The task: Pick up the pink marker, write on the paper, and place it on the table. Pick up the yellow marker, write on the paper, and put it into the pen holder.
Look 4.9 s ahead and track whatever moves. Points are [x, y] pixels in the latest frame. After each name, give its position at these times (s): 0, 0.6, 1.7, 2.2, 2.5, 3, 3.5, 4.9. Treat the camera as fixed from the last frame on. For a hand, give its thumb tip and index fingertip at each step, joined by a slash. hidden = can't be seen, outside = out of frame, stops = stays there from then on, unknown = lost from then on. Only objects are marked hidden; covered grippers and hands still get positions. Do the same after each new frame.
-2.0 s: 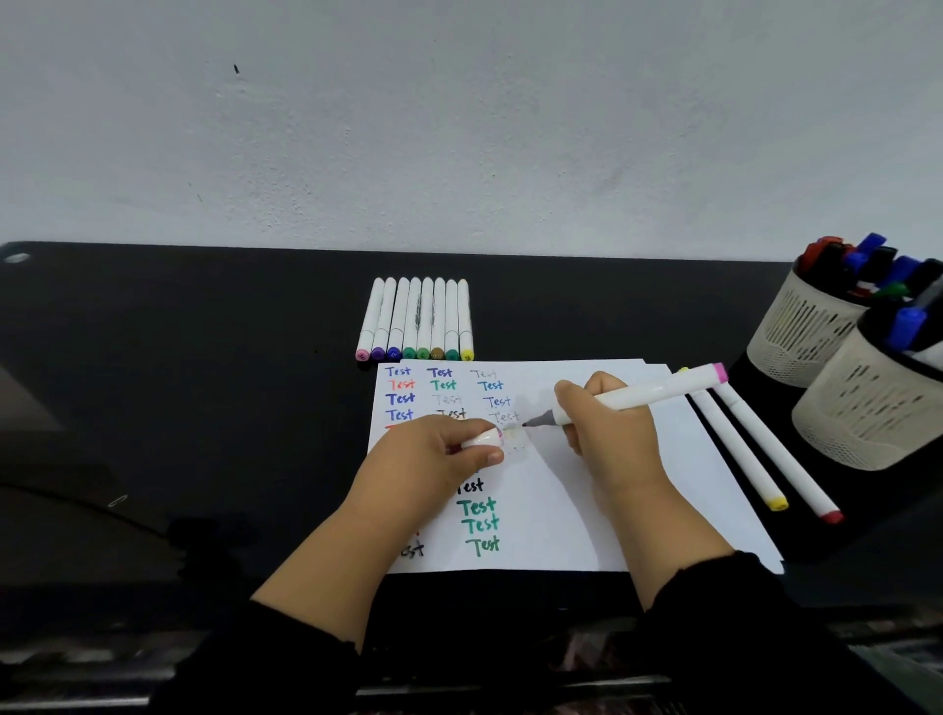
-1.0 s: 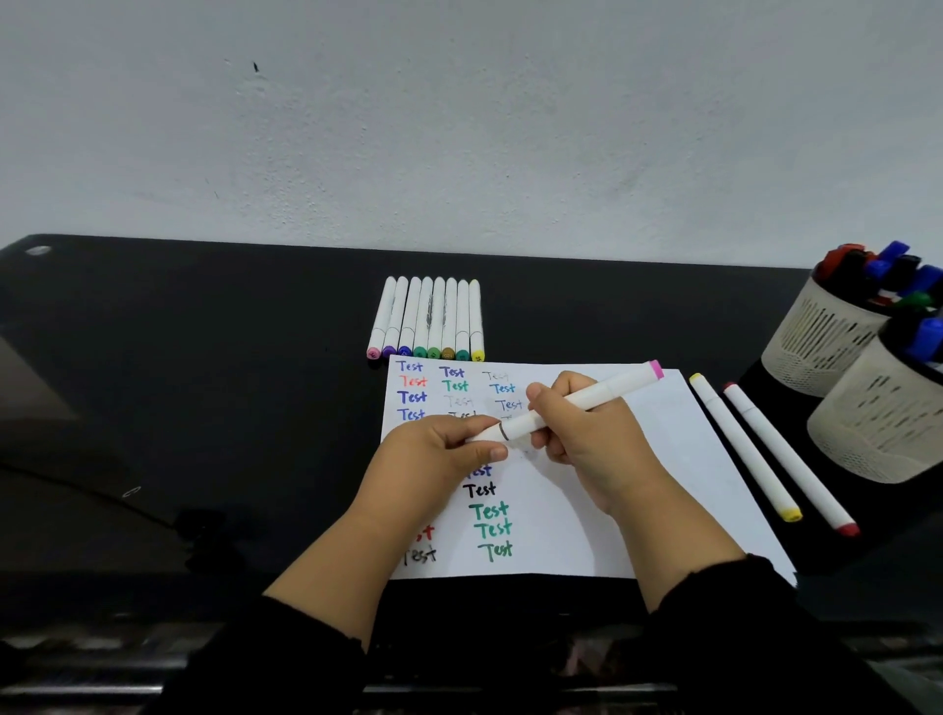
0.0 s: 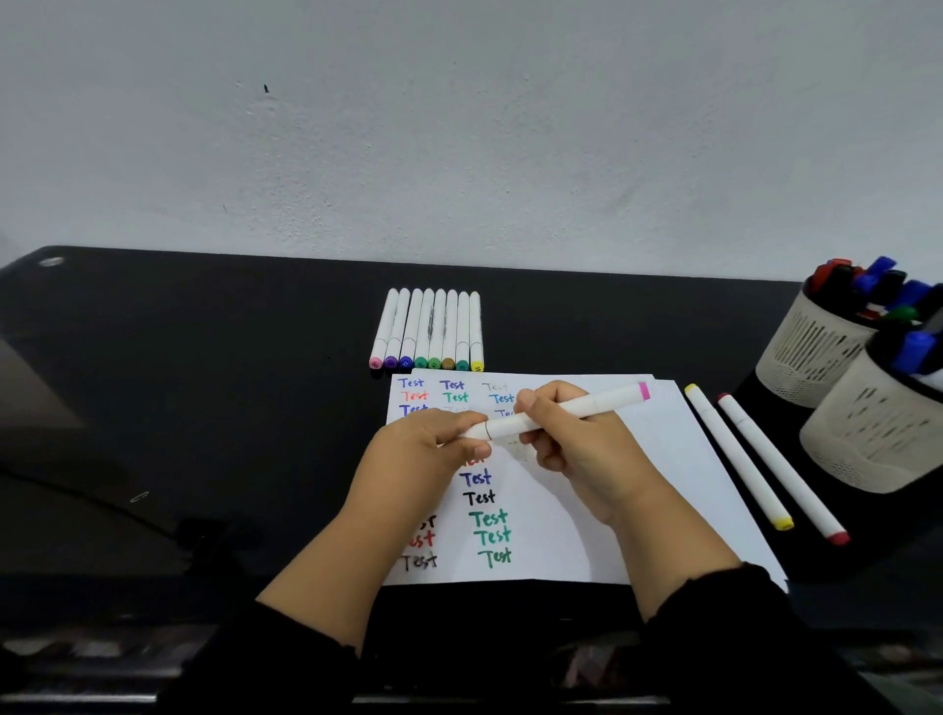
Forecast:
white marker with pink ends: [560, 411] [519, 436] [719, 440] [718, 441] [721, 447] [726, 458] stops
white marker with yellow ends: [476, 332] [476, 332] [476, 332] [476, 332] [476, 332] [476, 332] [476, 330] [548, 389]
left hand: [489, 437]/[504, 431] [454, 425]/[459, 394] [485, 457]/[480, 415] [487, 460]/[481, 418] [483, 450]/[476, 403] [463, 428]/[453, 378] [464, 424]/[454, 376] [492, 428]/[493, 391]
right hand: [517, 391]/[527, 416] [526, 430]/[527, 415] [718, 442]/[718, 415] [719, 437]/[725, 418] [646, 382]/[650, 375] [500, 330]/[491, 315] [479, 319]/[485, 325] [527, 364]/[525, 395]

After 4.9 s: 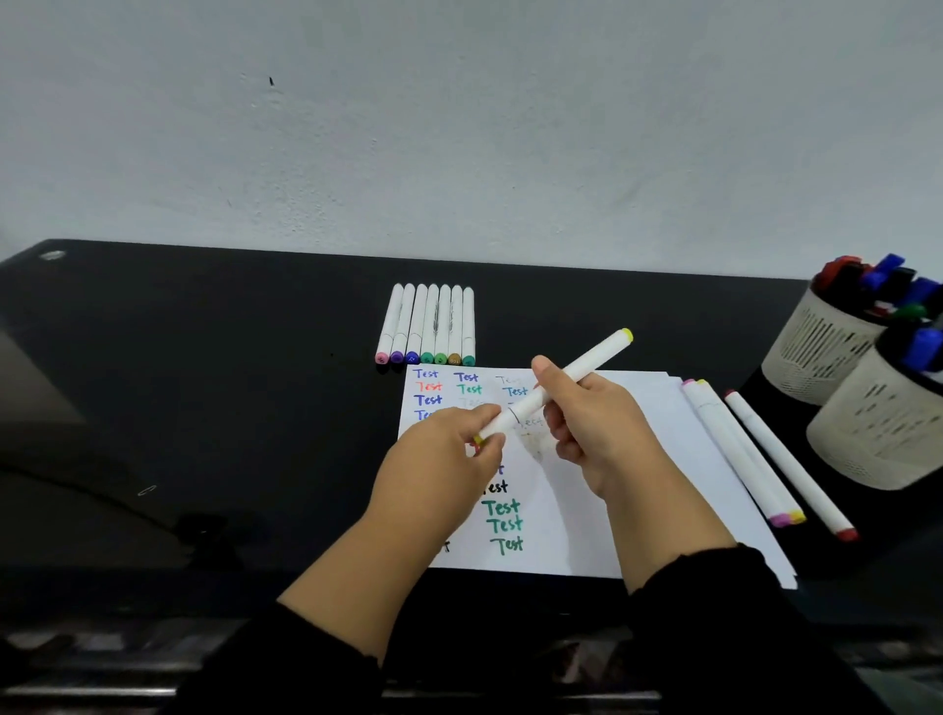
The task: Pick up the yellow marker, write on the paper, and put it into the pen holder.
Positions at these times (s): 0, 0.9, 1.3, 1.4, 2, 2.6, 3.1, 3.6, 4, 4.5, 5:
white marker with yellow ends: [557, 385] [612, 384] [646, 404] [647, 409] [620, 418] [626, 420] [631, 419] [638, 418] [649, 413] [597, 409] [594, 408]
left hand: [501, 424]/[500, 387] [488, 416]/[485, 401] [497, 424]/[485, 395] [498, 426]/[486, 397] [495, 423]/[482, 392] [499, 427]/[487, 398] [501, 431]/[489, 400] [504, 434]/[492, 404] [506, 438]/[495, 407] [521, 443]/[520, 413] [519, 439]/[529, 416]
right hand: [535, 360]/[533, 391] [576, 382]/[591, 390] [567, 387]/[602, 418] [579, 393]/[616, 424] [563, 407]/[597, 425] [570, 415]/[603, 430] [578, 416]/[610, 432] [586, 413]/[613, 429] [587, 415]/[623, 425] [520, 394]/[567, 422] [547, 392]/[570, 413]

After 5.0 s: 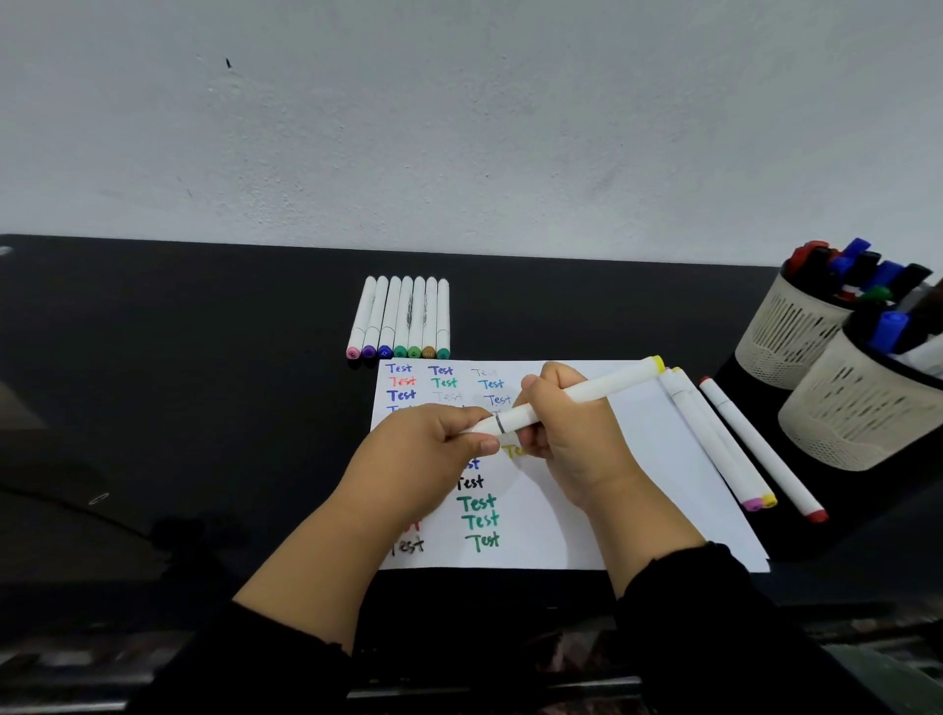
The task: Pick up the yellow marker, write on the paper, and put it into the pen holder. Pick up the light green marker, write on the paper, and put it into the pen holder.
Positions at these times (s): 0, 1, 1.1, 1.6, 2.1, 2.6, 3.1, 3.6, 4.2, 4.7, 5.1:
white marker with yellow ends: [567, 398] [548, 376] [597, 357] [913, 366] outside [930, 308] [920, 321] [901, 328] [923, 335] outside hidden
left hand: [492, 432]/[502, 407] [503, 390]/[496, 359] [507, 406]/[496, 373] [623, 434]/[602, 379] [630, 458]/[606, 404] [630, 456]/[606, 402] [631, 457]/[606, 403] [632, 460]/[605, 405] [602, 452]/[583, 406] [469, 420]/[449, 368] [456, 418]/[437, 360]
right hand: [521, 383]/[543, 403] [568, 387]/[565, 374] [607, 379]/[607, 362] [859, 364]/[880, 347] outside [894, 328]/[902, 343] [889, 319]/[906, 331] [908, 311]/[909, 320] [897, 271]/[908, 298] [608, 298]/[635, 331] [470, 314]/[482, 328]

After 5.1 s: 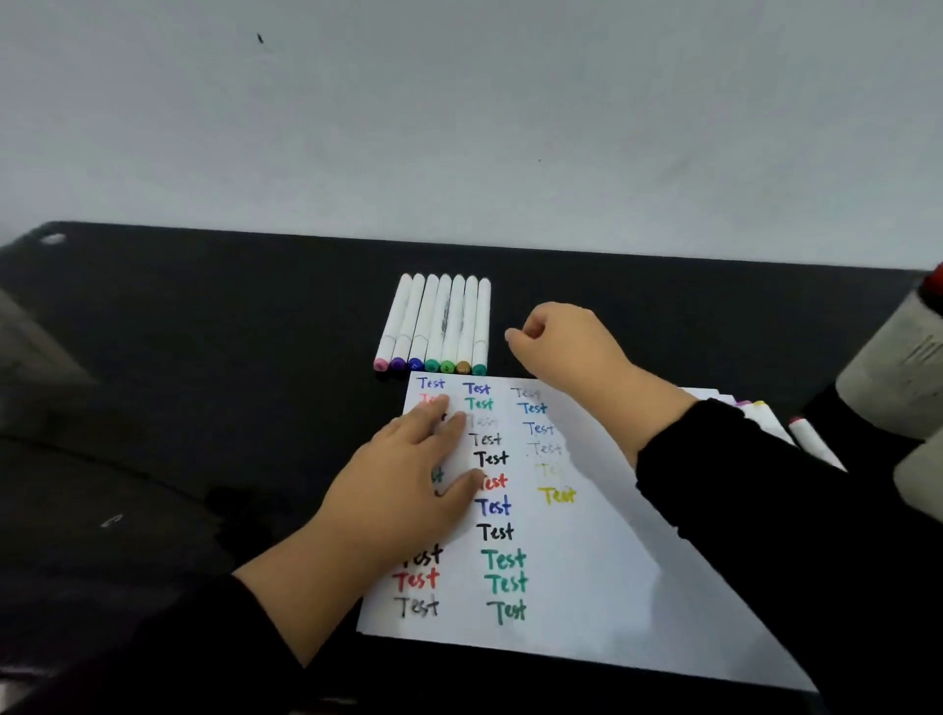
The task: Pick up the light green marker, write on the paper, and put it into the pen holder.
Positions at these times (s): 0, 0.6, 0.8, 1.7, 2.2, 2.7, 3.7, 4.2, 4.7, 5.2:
white marker with green ends: [482, 326] [485, 329] [492, 322] [573, 397] [582, 431] [580, 443] [617, 455] [679, 475] [667, 482] [667, 482]
left hand: [487, 456]/[469, 383] [482, 453]/[456, 372] [482, 453]/[456, 374] [510, 448]/[503, 419] [539, 492]/[535, 453] [515, 484]/[521, 451] [518, 486]/[537, 490] [502, 469]/[497, 442] [495, 472]/[489, 444] [497, 476]/[490, 447]
right hand: [510, 328]/[523, 343] [485, 317]/[491, 330] [487, 310]/[495, 326] [579, 395]/[565, 405] [585, 433]/[558, 431] [547, 412]/[562, 432] [563, 434]/[611, 463] [601, 430]/[603, 460] [583, 461]/[627, 500] [582, 472]/[622, 503]

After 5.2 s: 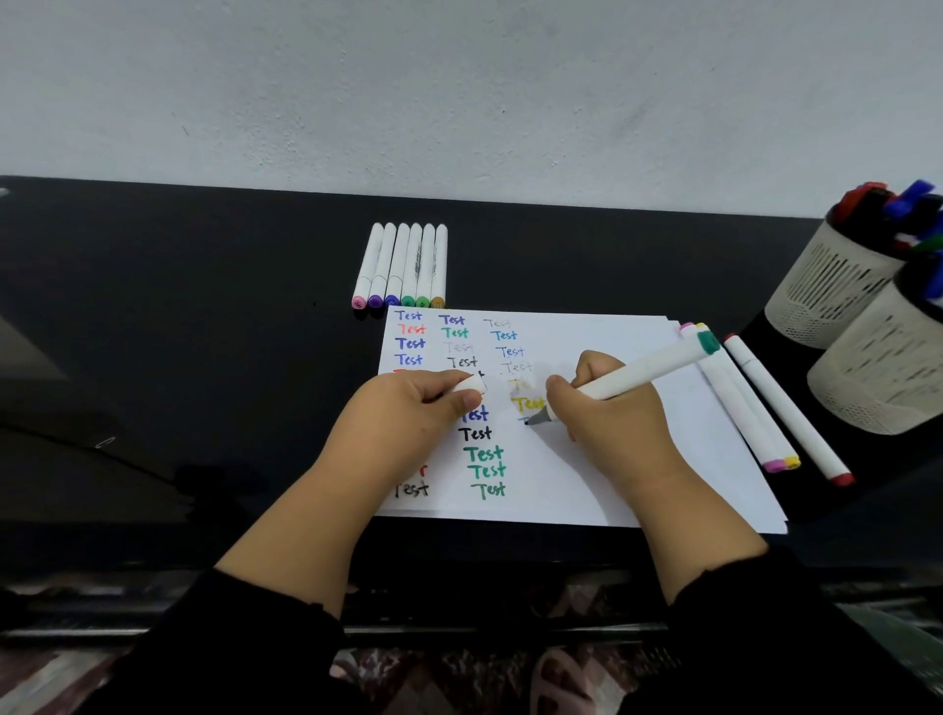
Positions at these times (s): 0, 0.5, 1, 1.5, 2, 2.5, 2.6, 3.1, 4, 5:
white marker with green ends: [623, 379] [630, 380] [636, 379] [640, 376] [660, 362] [611, 365] [609, 362] [603, 362] [686, 315] outside
left hand: [475, 381]/[468, 363] [476, 378]/[466, 360] [476, 379]/[468, 361] [475, 377]/[470, 361] [511, 413]/[518, 389] [534, 409]/[539, 381] [533, 404]/[540, 376] [522, 395]/[535, 389] [546, 317]/[553, 314] [668, 395]/[637, 343]
right hand: [551, 379]/[585, 398] [563, 375]/[598, 398] [574, 385]/[610, 397] [579, 380]/[615, 394] [578, 352]/[619, 380] [530, 366]/[571, 371] [543, 342]/[563, 368] [559, 339]/[586, 370] [668, 329]/[670, 302] outside

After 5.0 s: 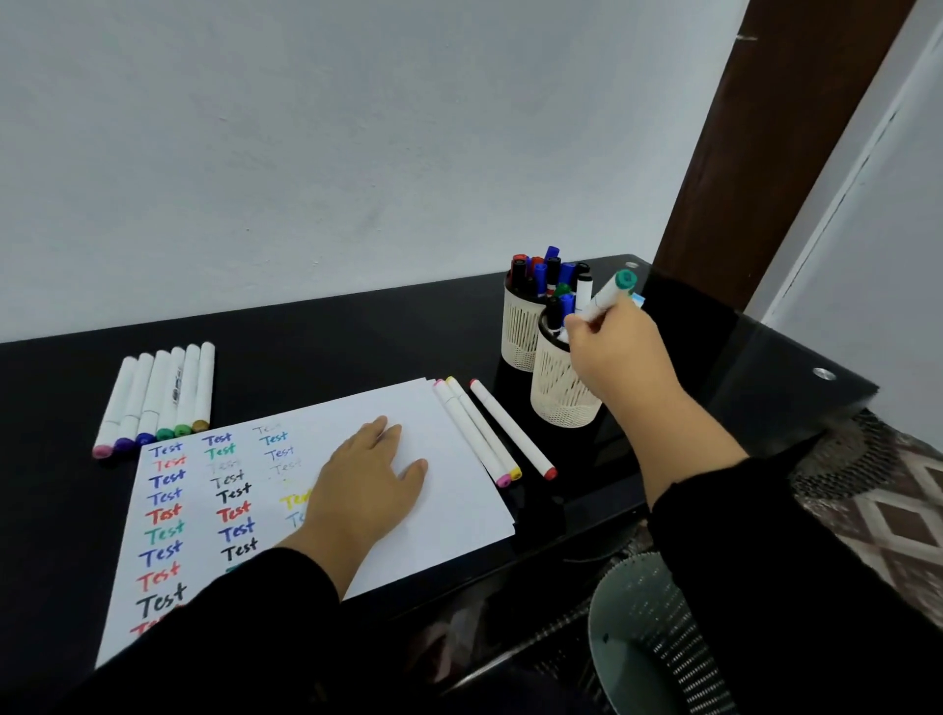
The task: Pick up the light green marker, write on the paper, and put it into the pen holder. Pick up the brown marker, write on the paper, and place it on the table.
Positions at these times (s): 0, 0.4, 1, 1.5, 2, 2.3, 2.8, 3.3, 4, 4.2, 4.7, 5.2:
white marker with green ends: [597, 305] [582, 298] [571, 314] [588, 320] [607, 332] [607, 332] hidden hidden hidden hidden hidden hidden
white marker with brown ends: [203, 386] [203, 386] [203, 386] [203, 386] [203, 386] [203, 386] [203, 386] [206, 386] [265, 399] [263, 442] [273, 463] [291, 460]
left hand: [418, 449]/[393, 410] [418, 448]/[393, 409] [418, 449]/[391, 410] [419, 451]/[388, 412] [345, 470]/[313, 432] [237, 498]/[209, 449] [212, 509]/[185, 447] [207, 508]/[179, 444] [209, 513]/[177, 454] [204, 508]/[144, 433] [199, 509]/[197, 468] [219, 503]/[221, 470]
right hand: [569, 309]/[579, 323] [558, 319]/[576, 312] [568, 313]/[576, 340] [573, 320]/[591, 346] [492, 338]/[509, 374] [359, 371]/[385, 395] [228, 380]/[250, 392] [204, 388]/[209, 389] [264, 401]/[273, 425] [273, 440]/[281, 457] [274, 431]/[277, 445] [234, 442]/[250, 476]

